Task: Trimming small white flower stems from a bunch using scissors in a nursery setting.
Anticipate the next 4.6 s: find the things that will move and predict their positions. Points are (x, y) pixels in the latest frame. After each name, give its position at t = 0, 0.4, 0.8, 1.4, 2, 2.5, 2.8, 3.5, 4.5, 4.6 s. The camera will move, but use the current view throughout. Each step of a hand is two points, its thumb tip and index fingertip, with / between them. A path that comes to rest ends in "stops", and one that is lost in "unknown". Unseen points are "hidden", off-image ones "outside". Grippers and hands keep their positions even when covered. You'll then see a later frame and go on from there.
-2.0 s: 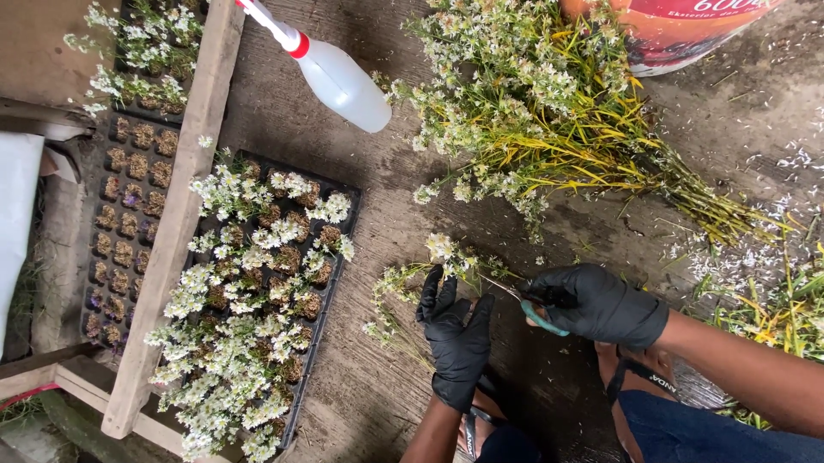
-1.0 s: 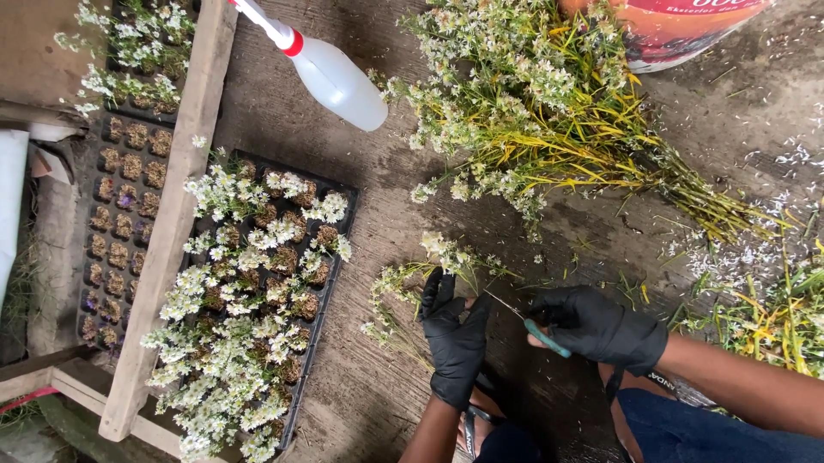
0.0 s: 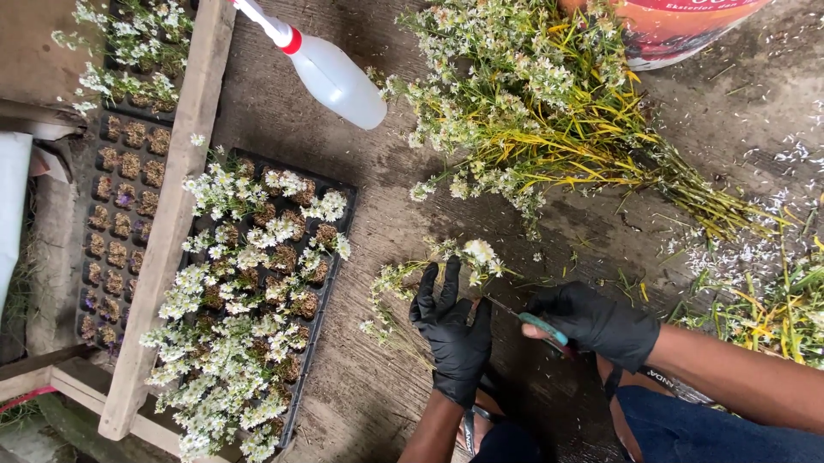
teal-handled scissors: (530, 322) (550, 322) (632, 329) (675, 353) (601, 284) hidden hidden hidden hidden hidden
small white flower sprig: (482, 261) (505, 263) (619, 257) (650, 237) (562, 235) (514, 237) (514, 239) (524, 235) (527, 243) (543, 244)
left hand: (487, 297)/(480, 308) (505, 294)/(499, 281) (606, 289)/(599, 287) (658, 296)/(646, 256) (598, 292)/(601, 261) (562, 293)/(550, 278) (561, 300)/(552, 289) (556, 297)/(497, 256) (566, 302)/(541, 273) (565, 301)/(538, 273)
right hand: (520, 329)/(543, 332) (542, 325)/(559, 337) (634, 332)/(631, 320) (641, 355)/(636, 347) (615, 332)/(620, 327) (550, 291)/(546, 259) (549, 297)/(544, 277) (548, 281)/(552, 263) (543, 284)/(542, 271) (550, 286)/(546, 271)

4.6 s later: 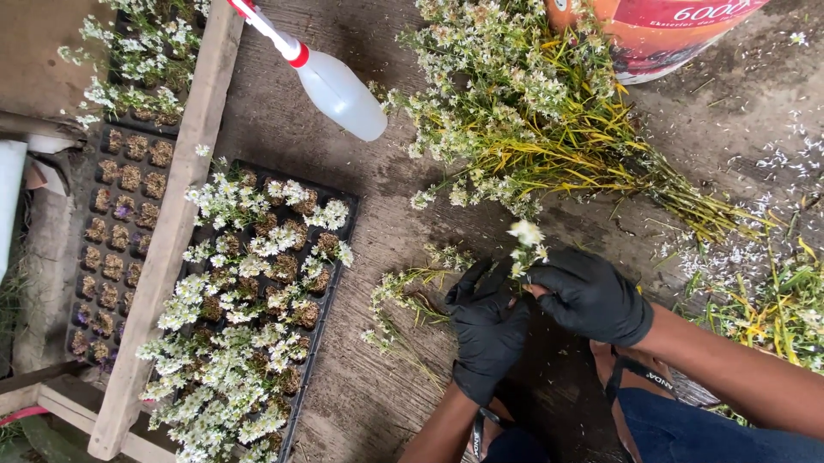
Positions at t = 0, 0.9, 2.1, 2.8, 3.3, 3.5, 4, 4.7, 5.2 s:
small white flower sprig: (524, 247) (506, 237) (507, 237) (416, 292) (377, 322) hidden hidden hidden hidden
leafy branched flower sprig: (394, 292) (394, 292) (394, 292) (394, 292) (394, 292) (394, 292) (391, 285) (426, 299) (422, 298)
left hand: (546, 301)/(520, 275) (531, 289)/(511, 265) (530, 290)/(527, 300) (459, 324)/(459, 322) (397, 324)/(355, 324) (395, 326)/(387, 332) (356, 330)/(330, 330) (369, 321)/(342, 318) (403, 310)/(393, 301)
right hand: (532, 287)/(528, 272) (561, 272)/(557, 262) (544, 275)/(543, 269) (603, 289)/(616, 283) (516, 294)/(506, 264) (508, 289)/(513, 267) (457, 318)/(450, 298) (487, 341)/(487, 323) (444, 289)/(450, 277)

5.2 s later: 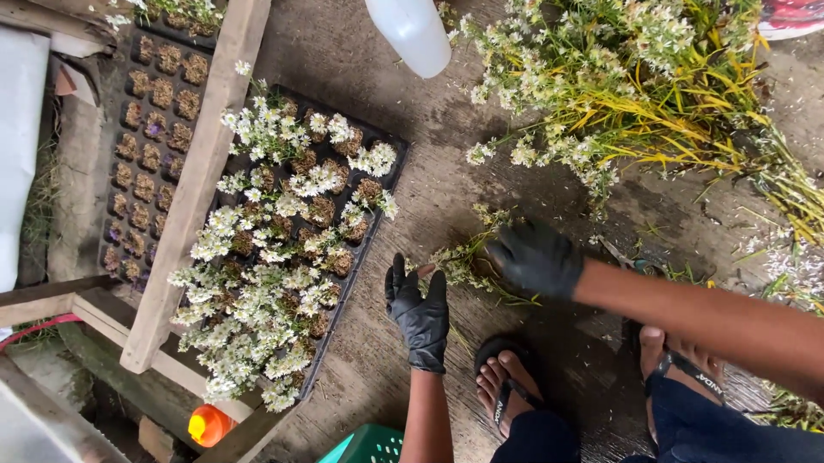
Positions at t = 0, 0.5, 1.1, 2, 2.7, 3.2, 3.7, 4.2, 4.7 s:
teal-handled scissors: (627, 262) (627, 262) (627, 262) (627, 262) (627, 262) (627, 272) (629, 272) (642, 274) (634, 295)
small white flower sprig: hidden hidden hidden (414, 272) (400, 251) (407, 240) (496, 210) (508, 208) (526, 206)
left hand: (441, 276)/(431, 265) (407, 274)/(402, 265) (402, 280)/(391, 279) (453, 290)/(443, 298) (435, 272)/(423, 277) (464, 274)/(467, 267) (538, 264)/(542, 263) (545, 256)/(542, 255) (556, 255)/(551, 265)
right hand: (488, 259)/(495, 247) (470, 238)/(487, 237) (486, 246)/(492, 244) (489, 247)/(499, 245) (517, 293)/(519, 279) (629, 289)/(631, 274) (639, 288)/(636, 269) (649, 288)/(638, 268) (633, 313)/(616, 277)

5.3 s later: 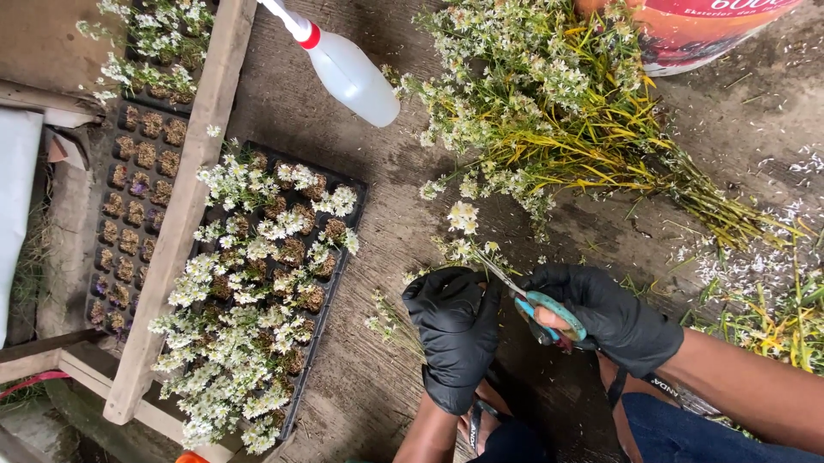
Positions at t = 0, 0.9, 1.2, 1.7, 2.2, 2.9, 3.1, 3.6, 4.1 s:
left hand: (493, 280)/(486, 287) (494, 280)/(484, 282) (494, 284)/(487, 288) (497, 280)/(490, 290) (495, 278)/(491, 289) (489, 275)/(476, 280) (490, 276)/(471, 276) (494, 277)/(488, 286) (494, 278)/(470, 275)

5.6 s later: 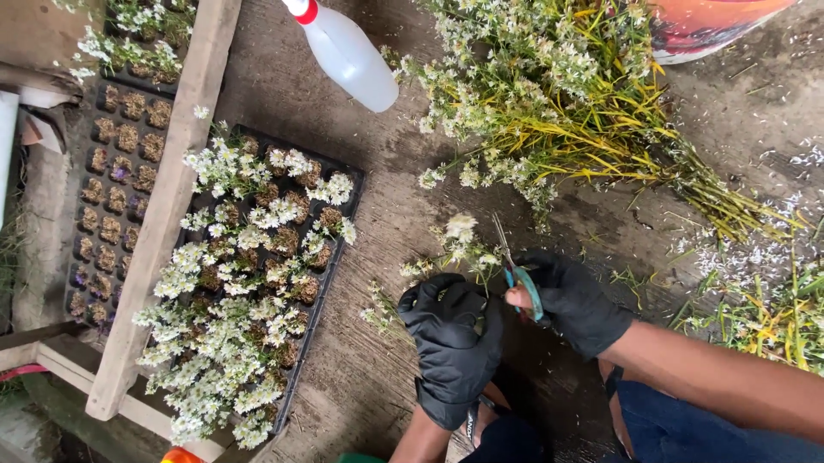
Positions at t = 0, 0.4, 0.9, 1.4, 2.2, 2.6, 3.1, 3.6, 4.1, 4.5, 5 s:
teal-handled scissors: (514, 271) (512, 268) (515, 268) (517, 269) (518, 295) (512, 302) (517, 297) (517, 299) (554, 310) (511, 293) (510, 293)
small white flower sprig: (471, 247) (488, 247) (491, 249) (503, 239) (499, 261) (491, 274) (494, 272) (493, 276) (494, 284) (498, 300) (504, 304)
left hand: (495, 302)/(483, 298) (507, 299)/(492, 314) (510, 302)/(502, 300) (510, 291)/(501, 291) (489, 293)/(461, 253) (488, 291)/(477, 284) (489, 293)/(475, 290) (490, 294)/(474, 292) (488, 286)/(476, 286) (499, 298)/(491, 303) (507, 304)/(498, 293)
right hand: (511, 295)/(510, 267) (504, 294)/(508, 260) (504, 293)/(511, 259) (503, 290)/(514, 262) (508, 313)/(514, 280) (507, 329)/(505, 293) (512, 325)/(509, 288) (515, 329)/(511, 288) (553, 332)/(545, 314) (512, 303)/(502, 265) (515, 303)/(502, 269)

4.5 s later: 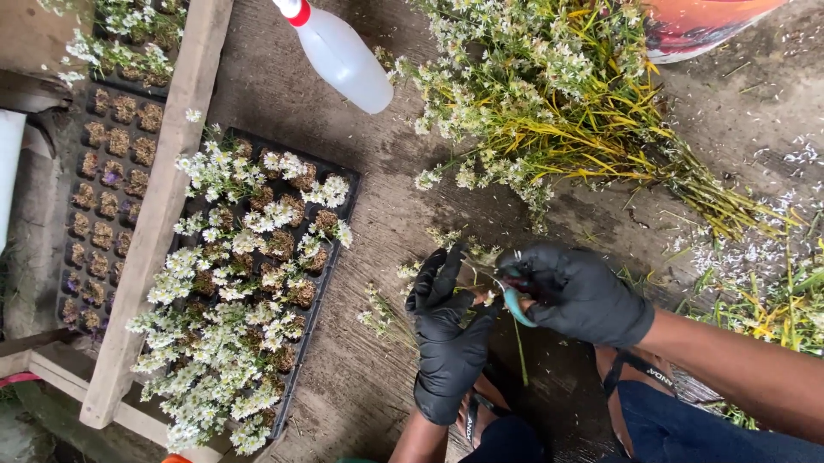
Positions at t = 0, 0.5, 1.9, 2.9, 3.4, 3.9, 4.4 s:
teal-handled scissors: (510, 295) (509, 295) (565, 332) (555, 330) (553, 328) (559, 327) (597, 261)
small white flower sprig: (497, 301) (503, 305) (496, 291) (495, 292) (493, 290) (493, 289) (484, 279)
left hand: (497, 299)/(490, 304) (505, 305)/(496, 294) (494, 298)/(487, 289) (493, 298)/(487, 297) (492, 295)/(484, 295) (492, 295)/(487, 293) (481, 284)/(468, 306)
right hand: (510, 304)/(501, 266) (514, 304)/(500, 270) (565, 354)/(548, 320) (552, 348)/(538, 324) (553, 347)/(540, 323) (555, 344)/(548, 325) (603, 281)/(601, 251)

